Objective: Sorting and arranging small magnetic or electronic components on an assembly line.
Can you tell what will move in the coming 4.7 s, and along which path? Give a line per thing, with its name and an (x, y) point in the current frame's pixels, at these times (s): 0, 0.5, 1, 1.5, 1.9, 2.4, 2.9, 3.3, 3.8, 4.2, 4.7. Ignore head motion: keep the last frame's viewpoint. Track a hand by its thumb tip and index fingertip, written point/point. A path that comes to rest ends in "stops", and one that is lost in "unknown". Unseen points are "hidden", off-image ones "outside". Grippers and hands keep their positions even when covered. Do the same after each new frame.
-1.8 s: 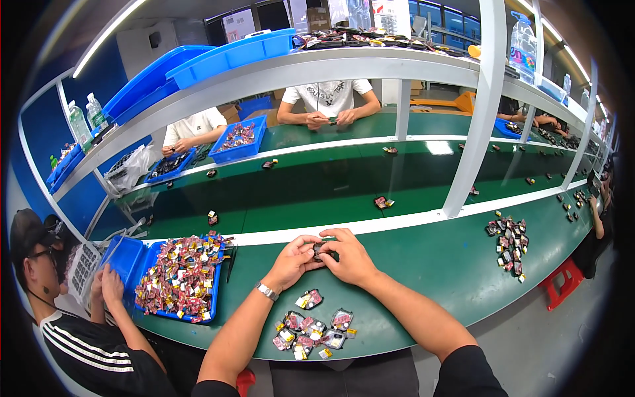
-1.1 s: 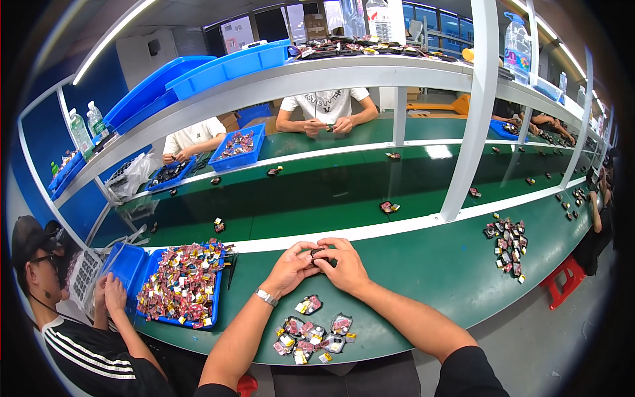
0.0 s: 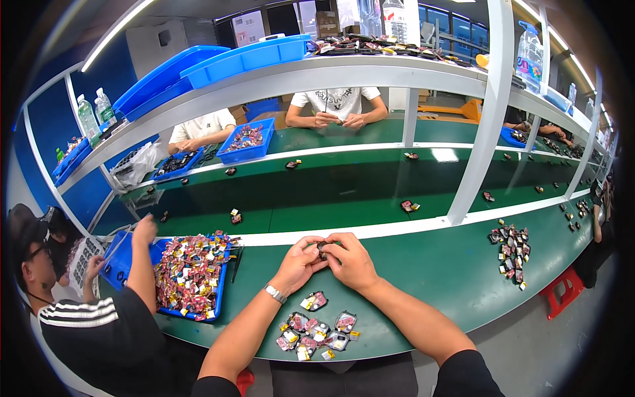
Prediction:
black casing with red circuit board: (323, 249) (323, 249) (326, 251) (324, 250) (341, 210) (367, 207) stops
black casing with red circuit board: (315, 301) (315, 301) (315, 301) (315, 301) (315, 301) (312, 301) (331, 267) (326, 252) (325, 250) (328, 253) (332, 258)
left hand: (317, 252)/(321, 240) (320, 249)/(322, 239) (321, 252)/(323, 240) (321, 253)/(324, 241) (305, 235)/(303, 221) (319, 245)/(323, 239) (329, 258)/(337, 248) (324, 252)/(330, 243) (319, 249)/(325, 240) (324, 252)/(329, 243) (326, 257)/(330, 245)
right hand: (330, 256)/(325, 249) (328, 253)/(326, 246) (333, 247)/(332, 243) (327, 252)/(328, 244) (341, 213)/(342, 205) (322, 304)/(323, 292) (335, 263)/(334, 253) (333, 255)/(330, 245) (336, 256)/(332, 249) (339, 260)/(336, 257) (337, 263)/(334, 259)

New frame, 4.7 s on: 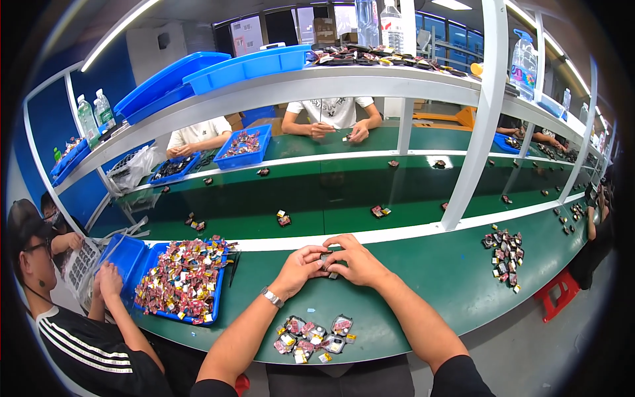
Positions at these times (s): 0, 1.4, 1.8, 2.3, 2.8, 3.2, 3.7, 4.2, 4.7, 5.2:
black casing with red circuit board: (328, 263) (324, 257) (326, 257) (322, 258) (322, 259) (326, 263) (351, 206) (375, 212) stops
black casing with red circuit board: (284, 218) (284, 218) (284, 218) (284, 218) (284, 218) (284, 218) (284, 218) (319, 260) (329, 261) (331, 261)
left hand: (322, 262)/(327, 251) (315, 259)/(319, 250) (316, 257)/(320, 249) (315, 257)/(320, 248) (318, 259)/(322, 249) (321, 256)/(324, 250) (302, 247)/(303, 241) (308, 247)/(319, 249) (321, 257)/(329, 248) (322, 258)/(328, 247)
right hand: (333, 268)/(330, 264) (323, 266)/(319, 260) (325, 264)/(320, 258) (327, 262)/(325, 254) (326, 262)/(326, 256) (327, 258)/(326, 252) (348, 204)/(355, 200) (334, 265)/(325, 240) (329, 261)/(331, 250) (334, 268)/(333, 262)

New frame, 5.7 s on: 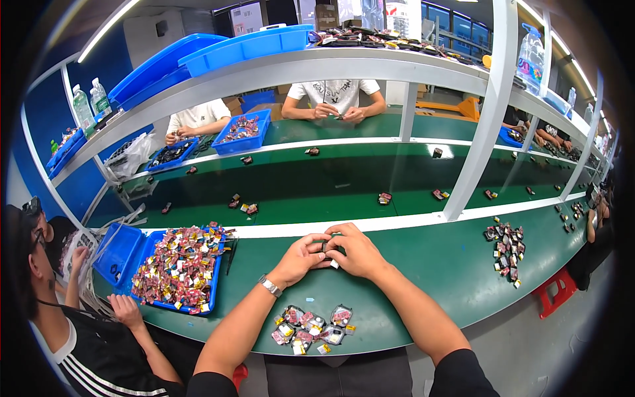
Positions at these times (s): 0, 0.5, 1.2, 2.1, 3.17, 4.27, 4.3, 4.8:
left hand: (325, 254)/(330, 238) (323, 251)/(328, 240) (319, 247)/(326, 240) stops

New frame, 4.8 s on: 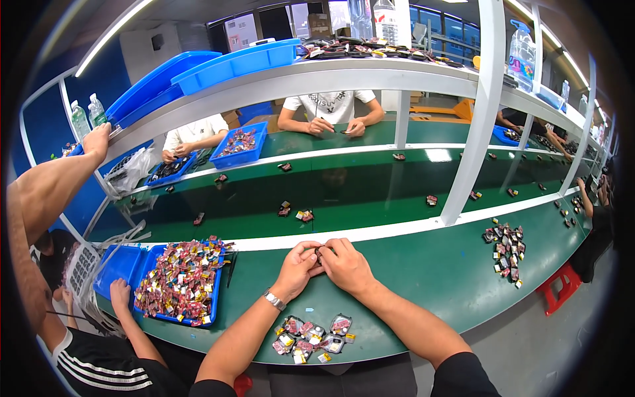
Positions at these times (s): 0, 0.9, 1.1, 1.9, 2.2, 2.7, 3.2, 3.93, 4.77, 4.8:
black casing with red circuit board: (319, 256) (328, 258) (327, 260) (322, 260) (352, 223) (379, 212) stops
black casing with red circuit board: (305, 215) (305, 215) (305, 215) (305, 215) (305, 215) (329, 211) (298, 271) (284, 264) (324, 264) (324, 264)
right hand: (325, 259)/(324, 252) (324, 255)/(325, 247) (325, 255)/(328, 250) (323, 261)/(325, 256) (355, 215)/(358, 213) (342, 217)/(351, 200) (335, 270)/(322, 250) (332, 264)/(326, 257) (332, 269)/(331, 266) (332, 268)/(331, 266)

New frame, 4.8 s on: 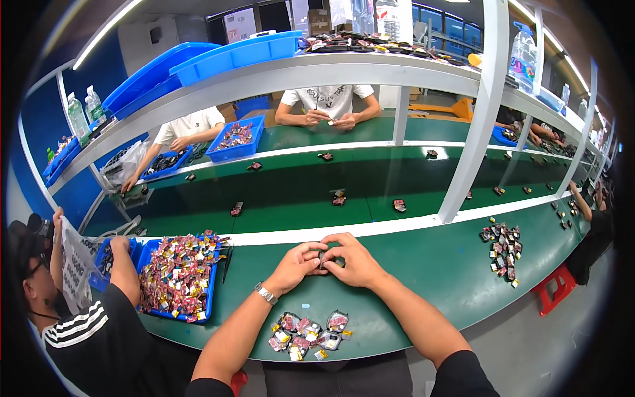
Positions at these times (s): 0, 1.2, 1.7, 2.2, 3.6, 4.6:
black casing with red circuit board: (323, 260) (323, 252) (323, 250) (318, 249) (322, 253) (372, 208)
black casing with red circuit board: (338, 198) (338, 198) (338, 198) (338, 198) (338, 198) (349, 230)
left hand: (318, 261)/(326, 247) (315, 254)/(319, 244) (317, 254)/(320, 243) (315, 251)/(318, 240) (318, 255)/(319, 244) (308, 245)/(313, 240)
right hand: (329, 264)/(328, 262) (325, 260)/(321, 252) (323, 257)/(319, 251) (324, 254)/(324, 248) (325, 250)/(327, 243) (354, 239)/(355, 212)

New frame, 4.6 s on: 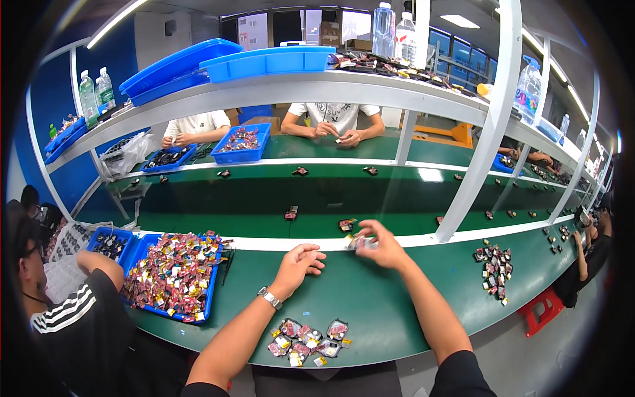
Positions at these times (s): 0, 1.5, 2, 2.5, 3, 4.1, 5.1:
black casing with red circuit board: (363, 242) (340, 271) (343, 268) (352, 266) (358, 263) (361, 262) hidden
left hand: (314, 254)/(319, 249) (327, 276)/(336, 260) (324, 270)/(332, 258) (330, 268)/(337, 257) (311, 262)/(315, 253) (310, 260)/(311, 247) (306, 256)/(307, 243)
right hand: (359, 252)/(361, 226) (339, 279)/(337, 275) (335, 278)/(333, 273) (335, 273)/(333, 267) (319, 270)/(316, 264) (321, 269)/(320, 268) (309, 262)/(311, 258)

